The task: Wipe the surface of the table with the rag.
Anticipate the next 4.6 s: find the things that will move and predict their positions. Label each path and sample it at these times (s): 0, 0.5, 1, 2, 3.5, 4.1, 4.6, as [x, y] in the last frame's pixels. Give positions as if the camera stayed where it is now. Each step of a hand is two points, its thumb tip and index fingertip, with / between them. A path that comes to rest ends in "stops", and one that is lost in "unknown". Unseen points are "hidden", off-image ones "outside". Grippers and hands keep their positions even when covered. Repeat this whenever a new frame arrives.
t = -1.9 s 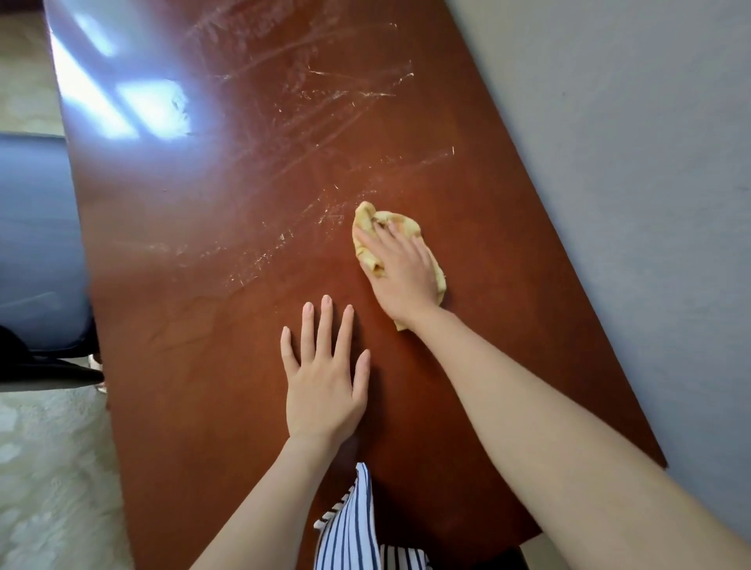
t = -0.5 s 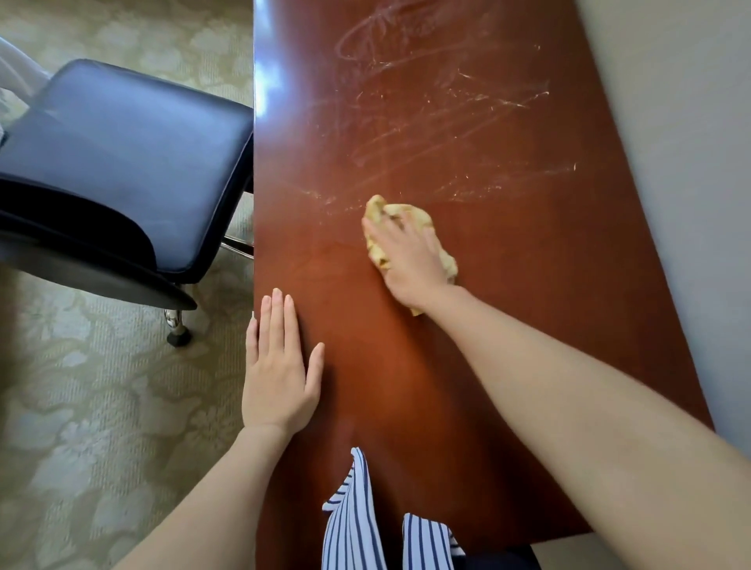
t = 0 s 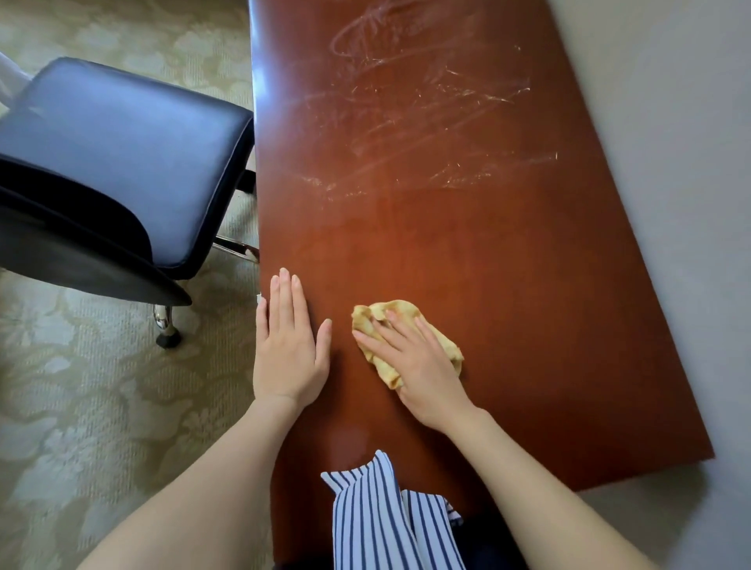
yellow cleaning rag: [406, 343] [447, 256] [357, 193] [288, 407] [324, 269] [486, 273] [456, 194]
left hand: [326, 317]/[293, 278] [326, 318]/[291, 280] [319, 317]/[285, 279] [183, 349]/[203, 348] [335, 210]/[357, 166] [372, 192]/[391, 165] [372, 186]/[387, 159]
right hand: [400, 366]/[356, 327] [431, 257]/[414, 219] [338, 203]/[309, 169] [277, 424]/[254, 354] [301, 274]/[282, 240] [471, 256]/[496, 234] [424, 189]/[443, 152]

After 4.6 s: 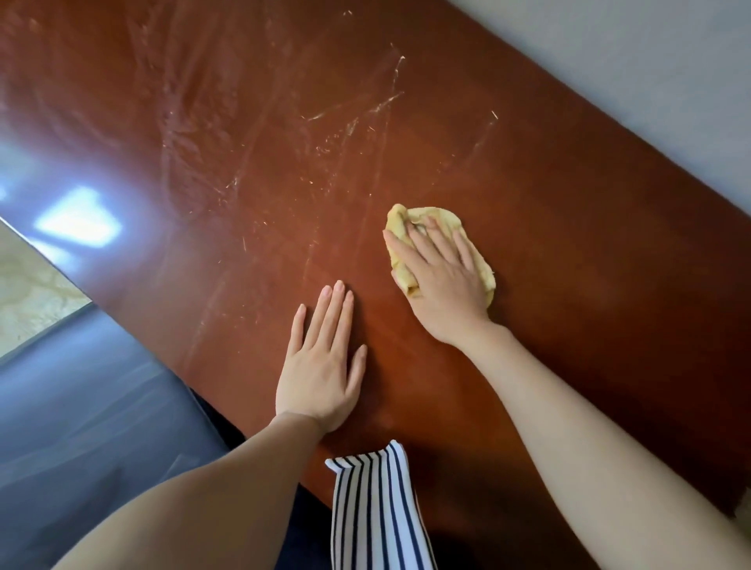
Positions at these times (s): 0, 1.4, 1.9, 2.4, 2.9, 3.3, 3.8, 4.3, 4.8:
yellow cleaning rag: [440, 259] [439, 225] [480, 317] [485, 199] [418, 291] [531, 277] [586, 156] [481, 167] [597, 163]
left hand: [363, 339]/[347, 289] [361, 340]/[347, 289] [362, 340]/[347, 288] [367, 341]/[347, 288] [355, 330]/[358, 292] [437, 246]/[435, 206] [436, 237]/[422, 188] stops
right hand: [402, 275]/[390, 225] [407, 245]/[383, 201] [470, 342]/[429, 312] [449, 192]/[440, 159] [409, 318]/[362, 284] [510, 298]/[480, 264] [551, 140]/[552, 110] [454, 188]/[433, 143] [568, 173]/[562, 130]

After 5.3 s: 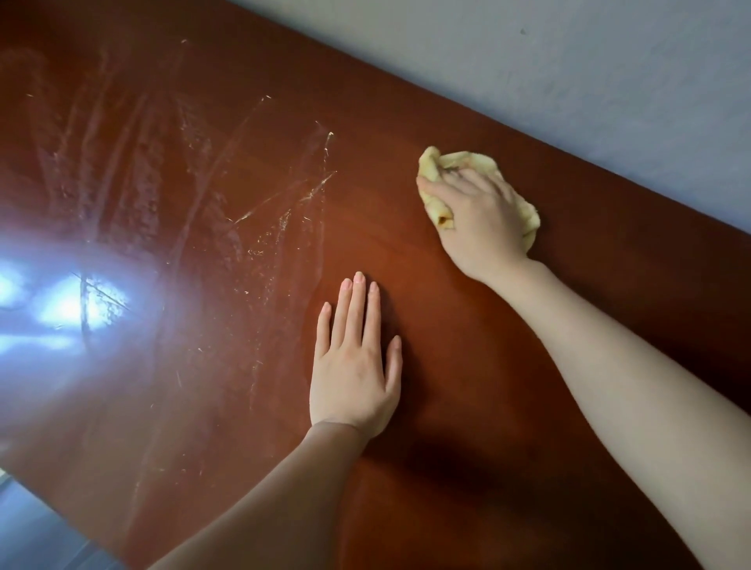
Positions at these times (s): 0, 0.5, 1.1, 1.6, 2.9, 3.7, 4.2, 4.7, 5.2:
yellow cleaning rag: [478, 201] [526, 254] [468, 178] [538, 308] [546, 325] [429, 183] [472, 338] [564, 244] [466, 296]
right hand: [439, 211]/[419, 177] [493, 274]/[483, 234] [427, 187]/[424, 145] [513, 332]/[502, 283] [508, 328]/[502, 283] [384, 183]/[374, 154] [436, 349]/[417, 317] [532, 244]/[544, 202] [423, 304]/[414, 276]

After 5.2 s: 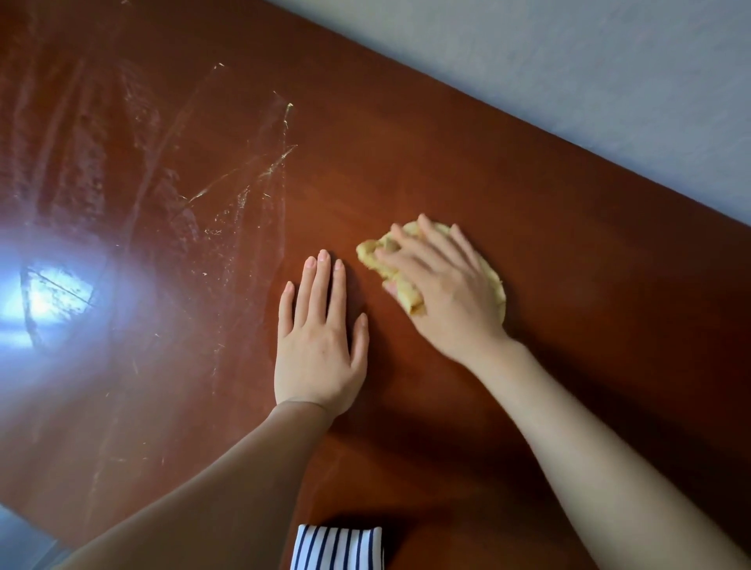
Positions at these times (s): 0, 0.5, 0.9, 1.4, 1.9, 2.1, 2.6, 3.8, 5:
yellow cleaning rag: [432, 271] [497, 335] [543, 190] [450, 274] [509, 457] [531, 380] [409, 275] [449, 385] [572, 485]
left hand: [361, 308]/[336, 257] [360, 308]/[335, 256] [361, 309]/[336, 258] [362, 308]/[337, 253] [367, 308]/[336, 254] [354, 332]/[334, 274] [268, 487]/[242, 406] outside/[159, 525] outside/[159, 530]
right hand: [389, 280]/[380, 252] [476, 334]/[459, 300] [516, 181]/[517, 143] [420, 281]/[409, 239] [492, 454]/[456, 432] [522, 380]/[494, 338] [383, 286]/[366, 227] [434, 389]/[402, 340] [547, 485]/[531, 434]

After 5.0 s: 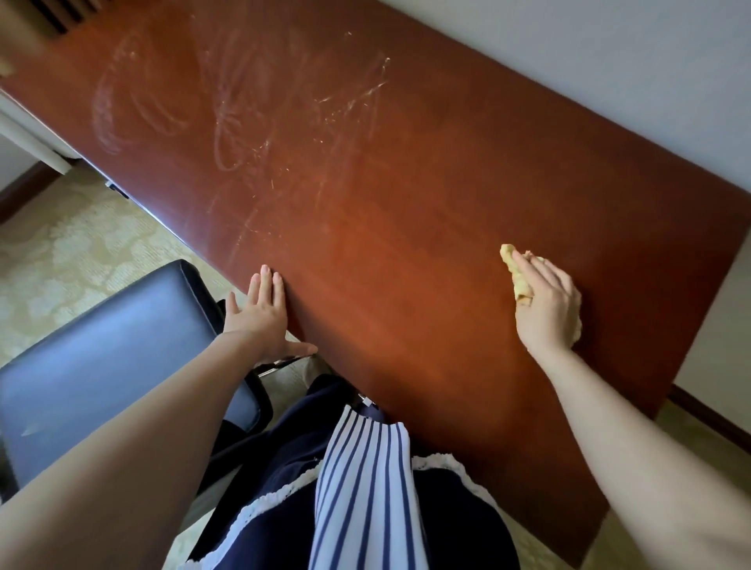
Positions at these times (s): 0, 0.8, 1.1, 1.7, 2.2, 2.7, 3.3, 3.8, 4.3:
yellow cleaning rag: [539, 294] [434, 393] [505, 424] [386, 312] [346, 249] [370, 322] [347, 213] [260, 273] [377, 249]
left hand: [320, 349]/[273, 271] [319, 350]/[275, 270] [321, 351]/[277, 270] [318, 345]/[275, 269] [291, 325]/[272, 268] [300, 326]/[276, 273] [276, 354]/[249, 303] [212, 315]/[180, 280] [265, 267]/[216, 230]
right hand: [522, 299]/[515, 257] [445, 391]/[391, 391] [511, 425]/[457, 428] [384, 314]/[352, 330] [335, 250]/[317, 215] [384, 328]/[328, 330] [340, 212]/[307, 180] [267, 282]/[207, 258] [406, 255]/[341, 223]

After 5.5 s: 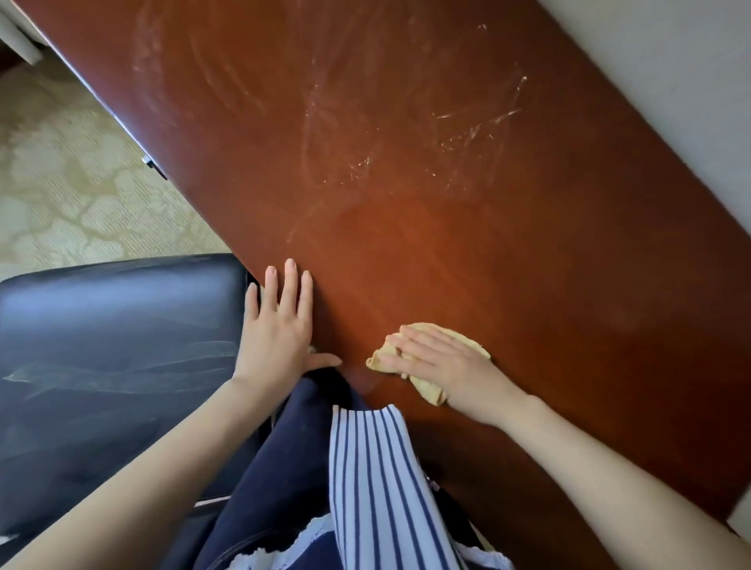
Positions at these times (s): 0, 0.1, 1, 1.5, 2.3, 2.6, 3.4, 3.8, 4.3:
yellow cleaning rag: [427, 360] [456, 335] [415, 271] [348, 347] [534, 229] [518, 208] [438, 327] [484, 292] [572, 171]
left hand: [339, 357]/[299, 272] [337, 355]/[298, 269] [302, 347]/[283, 289] [287, 320]/[260, 273] [411, 281]/[405, 231] [401, 271]/[403, 229] [396, 266]/[401, 227] [397, 273]/[403, 227] [449, 287]/[481, 193]
right hand: [449, 371]/[381, 347] [476, 347]/[414, 320] [406, 269]/[389, 213] [352, 354]/[287, 327] [535, 231]/[531, 174] [508, 201]/[507, 149] [427, 340]/[417, 278] [481, 299]/[453, 248] [575, 181]/[566, 124]

